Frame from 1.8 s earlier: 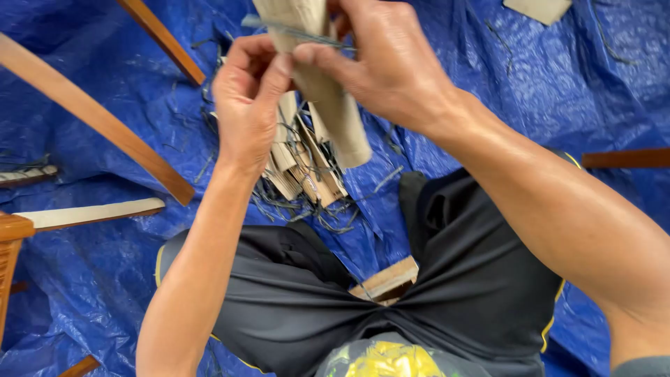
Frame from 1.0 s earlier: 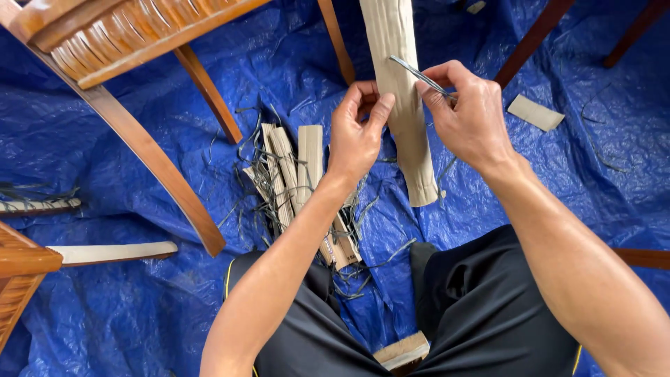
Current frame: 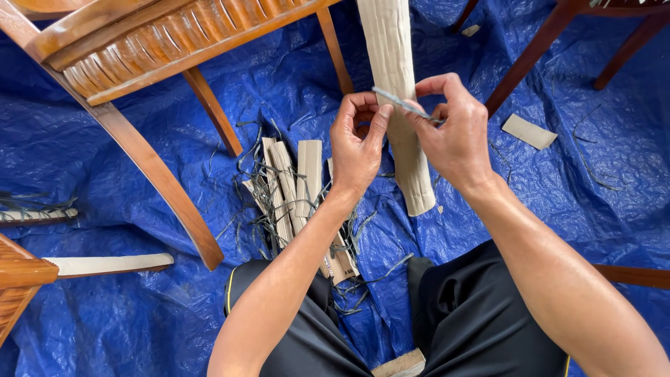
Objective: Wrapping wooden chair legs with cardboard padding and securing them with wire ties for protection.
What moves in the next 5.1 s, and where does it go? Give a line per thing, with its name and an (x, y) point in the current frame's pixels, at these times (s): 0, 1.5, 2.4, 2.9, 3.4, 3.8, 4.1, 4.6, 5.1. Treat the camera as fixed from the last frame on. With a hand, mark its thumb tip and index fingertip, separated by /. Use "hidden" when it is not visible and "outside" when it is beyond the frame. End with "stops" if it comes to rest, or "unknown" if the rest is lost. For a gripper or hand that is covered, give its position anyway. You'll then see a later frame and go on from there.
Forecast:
long cardboard padding strip: (398, 94) (394, 124) (383, 124) (392, 112) (397, 107) (401, 105) (403, 107) (403, 108) (381, 109)
gray-green tie strip: (406, 106) (407, 101) (478, 84) (430, 69) (443, 180) (438, 179) (375, 76) (353, 103) (387, 109)
left hand: (390, 107)/(381, 104) (397, 112)/(386, 84) (397, 110)/(385, 82) (399, 115)/(376, 77) (402, 112)/(373, 63) (391, 100)/(401, 86) (380, 83)/(394, 86) (336, 100)/(351, 105) (379, 107)/(385, 110)
right hand: (408, 104)/(422, 91) (401, 107)/(407, 78) (486, 69)/(472, 100) (438, 68)/(440, 72) (407, 84)/(409, 79) (401, 84)/(403, 84) (401, 83)/(403, 82) (398, 84)/(434, 84) (412, 90)/(414, 90)

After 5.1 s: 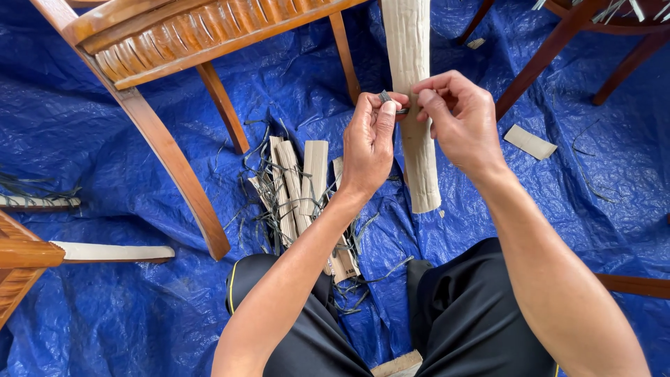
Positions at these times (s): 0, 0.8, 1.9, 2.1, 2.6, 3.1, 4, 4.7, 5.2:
gray-green tie strip: (398, 107) (420, 111) (419, 105) (415, 106) (407, 99) (418, 94) (408, 93) (417, 82) (417, 89)
left hand: (390, 104)/(396, 108) (412, 115)/(410, 109) (402, 104)/(396, 104) (401, 94)/(405, 116) (382, 100)/(388, 101) (364, 87)/(368, 88) (363, 81)/(366, 85) (410, 94)/(405, 90) (402, 101)/(401, 87)
right hand: (423, 90)/(424, 90) (409, 104)/(402, 89) (407, 104)/(416, 95) (402, 104)/(410, 97) (420, 97)/(430, 101) (442, 88)/(449, 98) (425, 84)/(430, 85) (405, 101)/(410, 95) (414, 86)/(417, 85)

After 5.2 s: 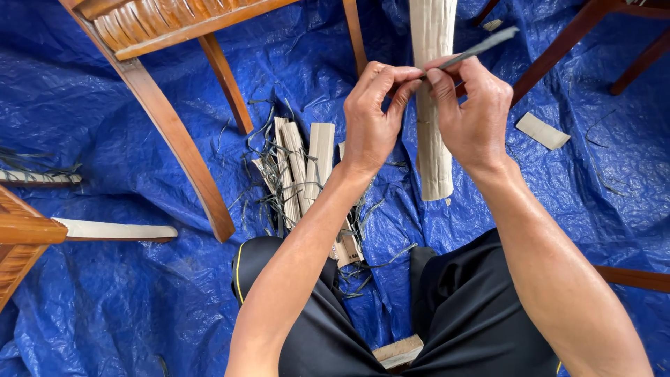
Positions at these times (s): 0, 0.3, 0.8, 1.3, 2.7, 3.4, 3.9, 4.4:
left hand: (417, 83)/(417, 68) (423, 93)/(425, 72) (422, 86)/(418, 77) (423, 83)/(417, 70) (412, 97)/(405, 96) (360, 106)/(353, 91) (327, 212)/(331, 210) (341, 188)/(342, 187)
right hand: (431, 68)/(434, 66) (432, 67)/(444, 64) (427, 87)/(428, 71) (434, 79)/(440, 75) (444, 79)/(448, 85) (473, 59)/(483, 96) (402, 123)/(421, 134) (394, 120)/(415, 134)

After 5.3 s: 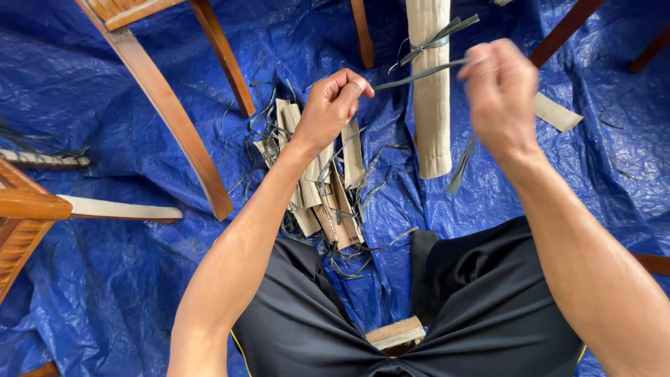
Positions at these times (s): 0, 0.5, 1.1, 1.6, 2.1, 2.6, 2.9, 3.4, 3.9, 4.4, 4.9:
gray-green tie strip: (424, 73) (460, 72) (462, 87) (402, 111) (399, 100) (406, 113) (417, 108) (423, 101) (429, 87) (429, 95) (427, 84)
left hand: (363, 82)/(368, 98) (416, 83)/(424, 49) (392, 98)/(388, 100) (393, 118)/(387, 113) (423, 122)/(413, 121) (392, 90)/(393, 84) (411, 104)/(411, 99) (413, 85)/(416, 108) (390, 88)/(394, 95) (338, 172)/(377, 172) (365, 162)/(390, 155)
right hand: (478, 46)/(471, 75) (471, 70)/(467, 68) (477, 92)/(455, 82) (435, 102)/(431, 92) (420, 103)/(413, 90) (415, 105)/(417, 101) (423, 103)/(419, 95) (427, 98)/(423, 90) (453, 73)/(458, 77) (455, 79)/(459, 84) (456, 72)/(459, 77)

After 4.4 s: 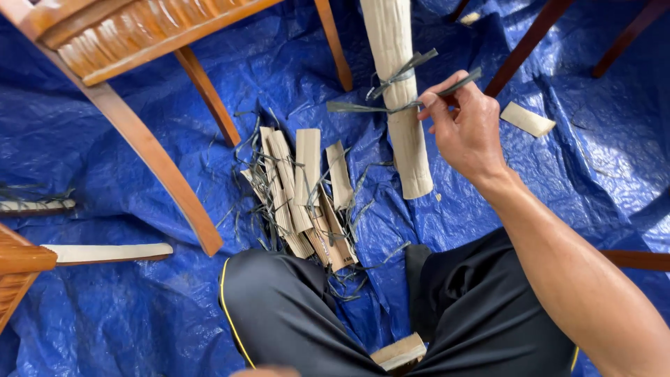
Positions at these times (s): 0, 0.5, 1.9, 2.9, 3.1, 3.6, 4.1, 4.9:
gray-green tie strip: (403, 107) (400, 97) (404, 97) (374, 101) (386, 96) (405, 110) (401, 107) (389, 91)
left hand: (321, 191)/(359, 187) (346, 179)/(371, 168) (348, 88)/(365, 89) (380, 106)/(380, 95) (375, 98)/(381, 84) (384, 112)/(386, 88) (391, 101)/(384, 94) (385, 93)/(394, 99)
right hand: (426, 91)/(430, 95) (426, 85)/(429, 88) (429, 88)/(427, 89) (388, 107)/(383, 94) (387, 102)/(386, 95) (390, 108)/(388, 100) (391, 97)/(400, 91) (390, 102)/(398, 97)

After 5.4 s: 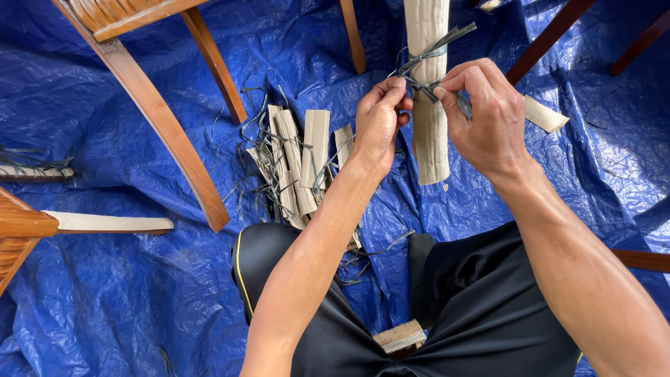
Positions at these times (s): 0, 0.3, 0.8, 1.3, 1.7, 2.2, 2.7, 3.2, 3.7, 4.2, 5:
gray-green tie strip: (426, 88) (429, 89) (435, 91) (441, 93) (433, 94) (432, 101) (439, 101) (444, 99) (440, 91) (445, 84) (445, 84)
gray-green tie strip: hidden hidden hidden hidden hidden (317, 174) (306, 172) (300, 100) (293, 136) (353, 67) (512, 141)
left hand: (401, 81)/(407, 84) (397, 81)/(404, 84) (383, 96)/(384, 95) (346, 170)/(343, 165) (349, 211)/(347, 207) (332, 199)/(323, 190) (316, 181)/(313, 178) (307, 115)/(311, 115) (289, 139)/(293, 139) (340, 93)/(341, 91) (395, 94)/(394, 90)
right hand: (437, 89)/(449, 90) (441, 93)/(454, 93) (446, 89)/(453, 88) (437, 88)/(444, 93) (437, 87)/(442, 93) (443, 83)/(447, 92) (442, 82)/(448, 90) (441, 77)/(443, 84) (435, 76)/(438, 85) (417, 80)/(406, 90) (545, 38)/(530, 47)

